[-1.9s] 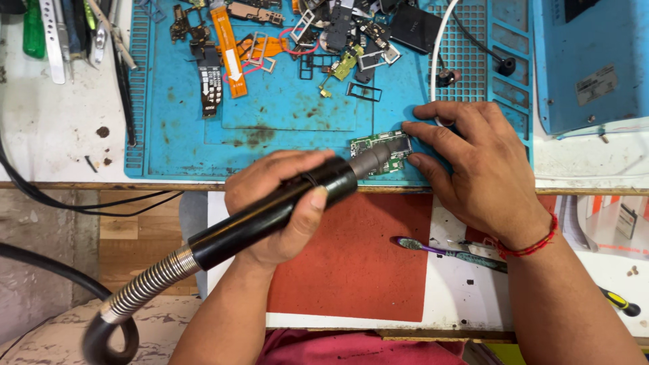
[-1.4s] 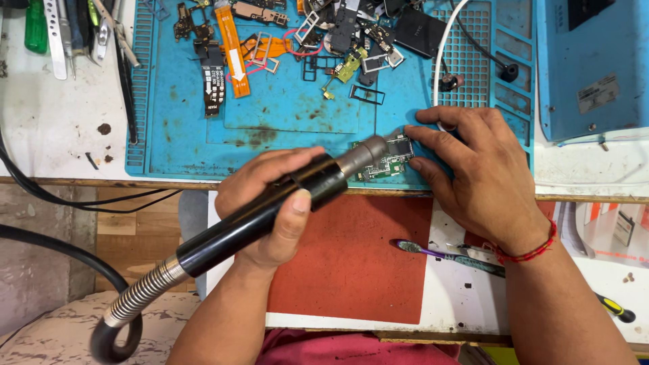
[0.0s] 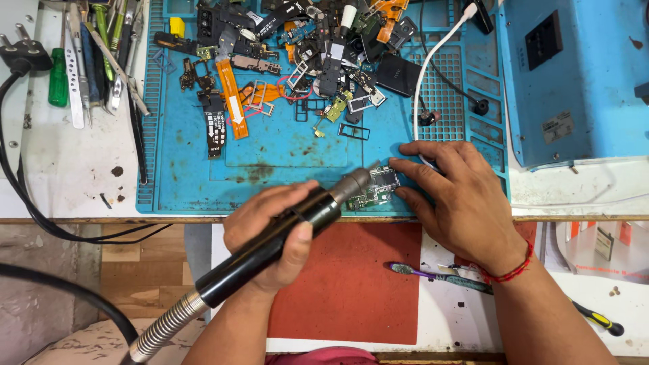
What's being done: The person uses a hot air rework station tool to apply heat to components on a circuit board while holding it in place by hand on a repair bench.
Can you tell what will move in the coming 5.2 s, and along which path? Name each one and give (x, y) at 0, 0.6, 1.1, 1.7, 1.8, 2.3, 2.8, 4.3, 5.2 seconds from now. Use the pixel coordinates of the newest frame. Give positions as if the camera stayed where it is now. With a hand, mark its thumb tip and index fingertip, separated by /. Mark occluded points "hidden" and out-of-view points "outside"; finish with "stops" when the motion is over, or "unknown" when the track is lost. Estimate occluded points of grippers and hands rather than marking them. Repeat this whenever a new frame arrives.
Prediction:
black hot air gun with metal nozzle: (274, 243) (277, 252) (279, 253) (277, 254) (270, 247) (272, 247) (275, 261) (273, 239) (263, 250)
left hand: (315, 227)/(309, 193) (316, 233)/(312, 200) (319, 231)/(315, 198) (316, 232)/(315, 200) (313, 228)/(309, 194) (316, 228)/(314, 200) (318, 247)/(316, 215) (311, 221)/(306, 188) (300, 225)/(306, 199)

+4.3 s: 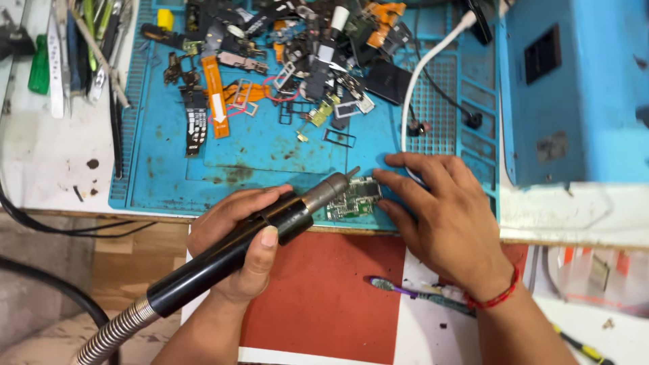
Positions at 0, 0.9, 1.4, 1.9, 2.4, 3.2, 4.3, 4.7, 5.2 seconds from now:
black hot air gun with metal nozzle: (237, 252) (226, 263) (225, 197) (245, 224) (235, 210) (233, 220) (225, 201) (232, 202) (222, 194)
left hand: (278, 236)/(277, 199) (266, 240)/(276, 212) (274, 186)/(289, 173) (285, 224)/(297, 204) (281, 198)/(293, 181) (278, 216)/(296, 190) (272, 195)/(290, 176) (276, 199)/(292, 180) (264, 182)/(280, 163)

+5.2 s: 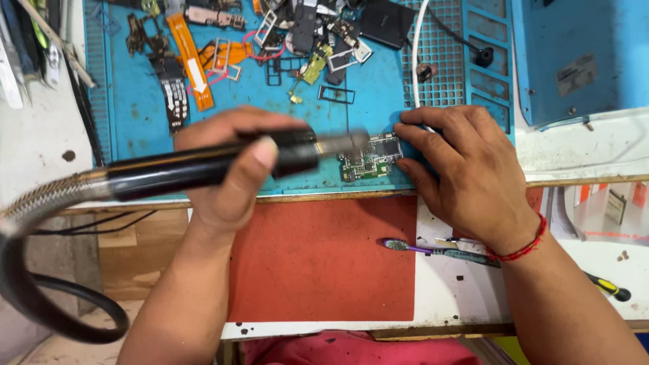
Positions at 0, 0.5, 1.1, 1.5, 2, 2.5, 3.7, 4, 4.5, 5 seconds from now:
black hot air gun with metal nozzle: (218, 166) (223, 179) (238, 187) (247, 190) (250, 194) (248, 201) (224, 175) (240, 181) (238, 184) (251, 195)
left hand: (264, 147)/(280, 127) (278, 162)/(290, 136) (286, 172)/(303, 146) (296, 177)/(307, 148) (299, 183)/(310, 153) (299, 189)/(310, 158) (282, 162)/(294, 136) (288, 169)/(299, 147) (290, 165)/(297, 140) (301, 180)/(309, 151)
right hand: (403, 163)/(399, 129) (403, 170)/(401, 135) (407, 170)/(407, 137) (406, 176)/(406, 139) (406, 175)/(406, 137) (408, 175)/(407, 139) (403, 161)/(401, 127) (402, 160)/(400, 128) (405, 160)/(403, 128) (409, 165)/(406, 131)

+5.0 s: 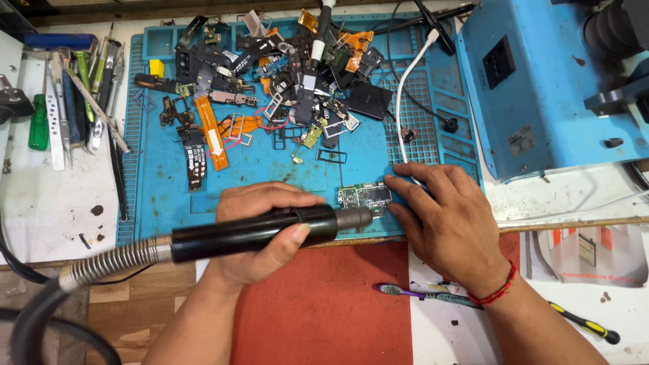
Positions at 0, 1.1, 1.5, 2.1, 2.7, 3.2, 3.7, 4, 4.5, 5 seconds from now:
black hot air gun with metal nozzle: (259, 234) (250, 218) (258, 225) (264, 233) (257, 229) (254, 228) (246, 225) (247, 221) (241, 226) (241, 230)
left hand: (301, 221)/(308, 196) (298, 211)/(304, 183) (308, 220)/(311, 192) (304, 223)/(312, 196) (301, 221)/(309, 194) (291, 217)/(303, 195) (286, 214)/(298, 192) (290, 215)/(303, 190) (283, 207)/(291, 186) (282, 216)/(292, 192)
right hand: (392, 207)/(388, 178) (389, 210)/(385, 179) (390, 209)/(386, 180) (394, 212)/(388, 179) (357, 230)/(396, 177) (358, 227)/(401, 177) (384, 230)/(392, 171) (382, 243)/(380, 178) (366, 235)/(389, 196) (353, 227)/(388, 192)

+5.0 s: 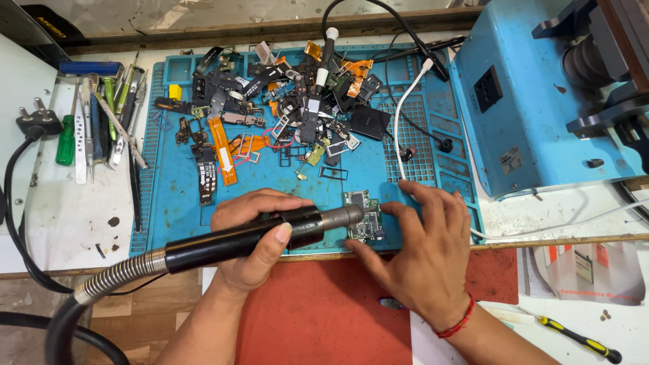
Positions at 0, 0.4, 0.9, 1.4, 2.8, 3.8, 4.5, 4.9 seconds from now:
black hot air gun with metal nozzle: (248, 240) (257, 237) (259, 235) (269, 244) (258, 241) (261, 245) (258, 248) (254, 234)
small green circuit board: (364, 216) (381, 213) (377, 218) (377, 214) (380, 212) (380, 214) stops
left hand: (288, 228)/(298, 206) (295, 226)/(303, 207) (302, 227)/(309, 206) (310, 235)/(315, 211) (295, 229)/(303, 209) (302, 232)/(307, 212) (297, 238)/(306, 216) (300, 226)/(303, 205)
right hand: (355, 241)/(389, 208) (390, 236)/(396, 197) (400, 238)/(397, 197) (399, 232)/(401, 194) (395, 230)/(397, 191) (401, 231)/(391, 193) (409, 234)/(391, 195) (410, 235)/(390, 197)

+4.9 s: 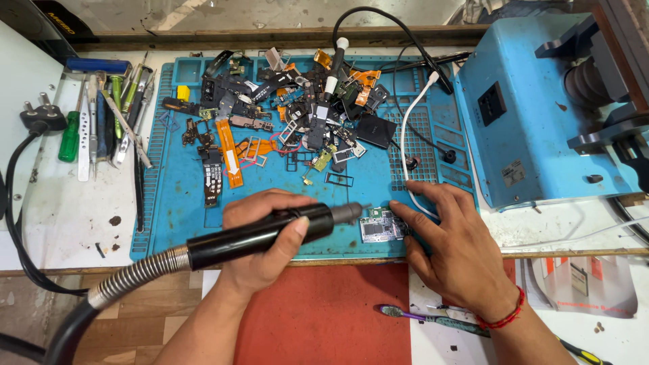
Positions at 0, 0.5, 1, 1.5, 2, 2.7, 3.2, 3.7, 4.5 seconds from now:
black hot air gun with metal nozzle: (264, 236) (260, 231) (249, 230) (250, 227) (266, 237) (269, 256) (265, 243) (254, 235) (255, 232)
left hand: (310, 230)/(312, 210) (303, 219)/(308, 201) (299, 218)/(304, 206) (299, 219)/(304, 205) (307, 227)/(312, 209) (311, 248)/(317, 225) (304, 234)/(311, 214) (296, 226)/(304, 209) (295, 220)/(303, 202)

